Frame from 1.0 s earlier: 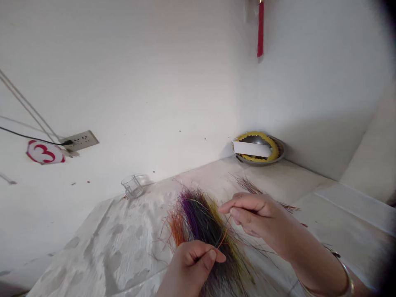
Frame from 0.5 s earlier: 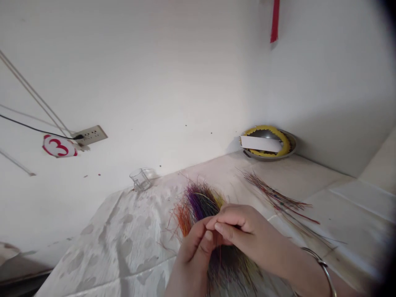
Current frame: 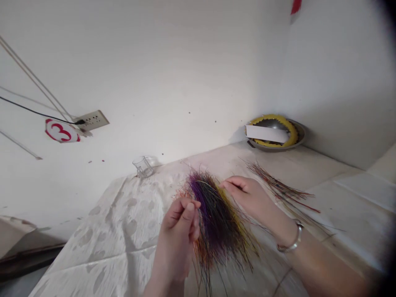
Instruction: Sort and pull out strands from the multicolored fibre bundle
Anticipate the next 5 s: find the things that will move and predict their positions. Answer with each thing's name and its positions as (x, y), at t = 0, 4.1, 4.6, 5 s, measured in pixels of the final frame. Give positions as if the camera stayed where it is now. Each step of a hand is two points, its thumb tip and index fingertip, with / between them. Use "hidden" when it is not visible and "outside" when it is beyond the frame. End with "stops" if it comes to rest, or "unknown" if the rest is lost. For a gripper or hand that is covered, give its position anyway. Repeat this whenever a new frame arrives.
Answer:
small bunch of mixed-color fibre strands: (192, 204) outside (119, 208) (144, 203)
left hand: (194, 202)/(196, 211) outside (123, 210)/(128, 217) unknown
right hand: (224, 184)/(219, 192) (235, 209)/(235, 215) (208, 224)/(213, 223) (215, 207)/(219, 213)

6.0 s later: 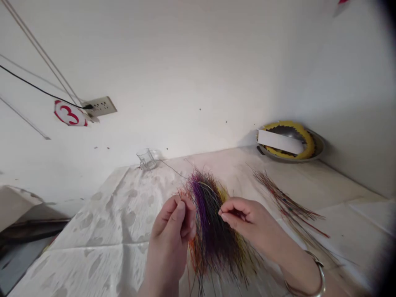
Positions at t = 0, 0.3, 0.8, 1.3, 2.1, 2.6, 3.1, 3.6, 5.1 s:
small bunch of mixed-color fibre strands: (182, 202) (190, 204) (183, 205) (166, 199) (150, 204) (140, 204) (132, 205) (192, 209) (228, 231)
long dark fibre strand: (204, 196) (201, 196) (195, 216) (191, 225) hidden hidden hidden hidden hidden
left hand: (184, 201)/(192, 212) (193, 203)/(202, 208) (188, 203)/(188, 211) (171, 196)/(171, 203) (154, 197)/(162, 194) (144, 197)/(155, 190) (140, 197)/(148, 196) (195, 207)/(211, 205) (236, 239)/(229, 268)
right hand: (222, 214)/(221, 221) (222, 223)/(220, 231) (220, 244)/(222, 253) (220, 246)/(223, 253) (229, 257)/(231, 265) (234, 253)/(233, 260) (242, 213)/(248, 222) (218, 238)/(215, 248) (235, 232)/(224, 220)

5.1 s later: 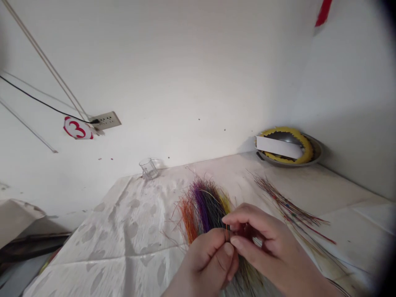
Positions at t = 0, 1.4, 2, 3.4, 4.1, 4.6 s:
small bunch of mixed-color fibre strands: (228, 236) (235, 243) (234, 242) (236, 250) (234, 245) (167, 208)
left hand: (235, 243)/(230, 272) (238, 250)/(257, 280) (241, 250)/(250, 280) (237, 254)/(258, 289) (236, 250)/(256, 279) (171, 206)/(179, 219)
right hand: (235, 237)/(223, 225) (240, 235)/(244, 244) (242, 238)/(227, 231) (237, 247)/(232, 251) (239, 247)/(229, 240) (228, 210)/(227, 214)

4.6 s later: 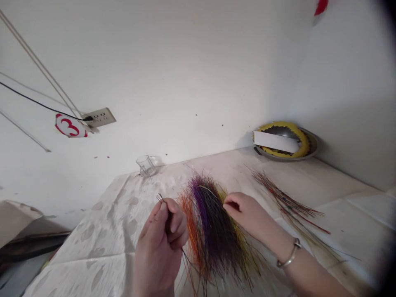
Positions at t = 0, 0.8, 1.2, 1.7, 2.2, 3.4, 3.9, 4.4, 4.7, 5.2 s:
small bunch of mixed-color fibre strands: (165, 204) (169, 205) (170, 205) (164, 204) (156, 205) (183, 210) (172, 207) (200, 220) (199, 216) (211, 224)
left hand: (169, 203)/(177, 214) (172, 204)/(180, 216) (174, 203)/(182, 216) (167, 203)/(176, 214) (161, 204)/(169, 215) (185, 208)/(194, 207) (178, 203)/(186, 217) (201, 217)/(207, 239) (196, 214)/(210, 243) (209, 226)/(218, 253)
right hand: (226, 204)/(225, 208) (218, 220)/(221, 220) (217, 217)/(220, 215) (221, 213)/(219, 212) (202, 210)/(204, 206) (207, 239)/(206, 247) (208, 244)/(207, 254) (223, 218)/(205, 202) (225, 227)/(200, 209) (216, 224)/(203, 221)

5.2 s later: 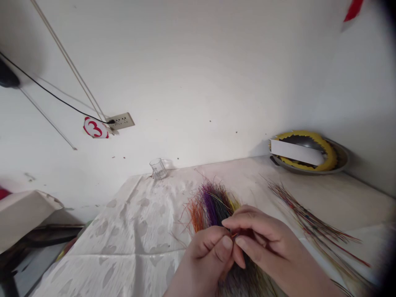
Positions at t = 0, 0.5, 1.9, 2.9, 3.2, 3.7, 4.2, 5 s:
small bunch of mixed-color fibre strands: (231, 236) (232, 245) (227, 231) (237, 230) (232, 233) (241, 226) (195, 205) (183, 202)
left hand: (230, 238)/(239, 269) (224, 247)/(237, 269) (231, 230)/(235, 239) (239, 232)/(248, 247) (240, 232)/(230, 259) (239, 230)/(243, 236) (196, 209)/(201, 216) (185, 205)/(190, 206)
right hand: (235, 237)/(223, 231) (233, 248)/(229, 248) (235, 243)/(216, 213) (244, 216)/(240, 218) (234, 230)/(232, 234) (245, 213)/(251, 231) (246, 195)/(242, 198) (226, 212)/(226, 208)

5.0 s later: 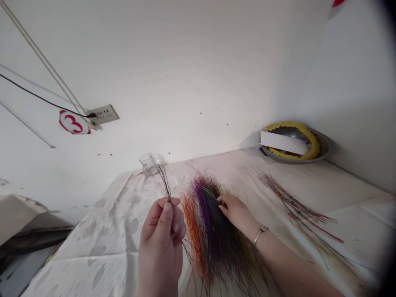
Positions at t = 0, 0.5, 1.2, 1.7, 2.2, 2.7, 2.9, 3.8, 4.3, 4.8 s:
small bunch of mixed-color fibre strands: (169, 199) (168, 199) (173, 201) (168, 202) (168, 201) (183, 200) (192, 202) (153, 206) (207, 216) (196, 208)
short pale tie strand: (210, 191) (210, 191) (210, 191) (208, 192) (217, 187) (230, 192) (213, 203) (190, 221) (195, 218) (214, 197)
left hand: (171, 202)/(177, 202) (170, 203)/(176, 204) (175, 204)/(181, 208) (168, 204)/(176, 209) (170, 205)/(176, 209) (186, 204)/(191, 210) (192, 206)/(199, 205) (163, 204)/(174, 202) (214, 214)/(229, 226) (197, 210)/(212, 217)
right hand: (217, 204)/(217, 201) (227, 193)/(227, 197) (231, 195)/(227, 197) (211, 195)/(212, 191) (221, 187)/(221, 190) (227, 194)/(228, 202) (218, 212)/(219, 217) (221, 207)/(217, 206) (216, 229)/(217, 238) (223, 203)/(221, 214)

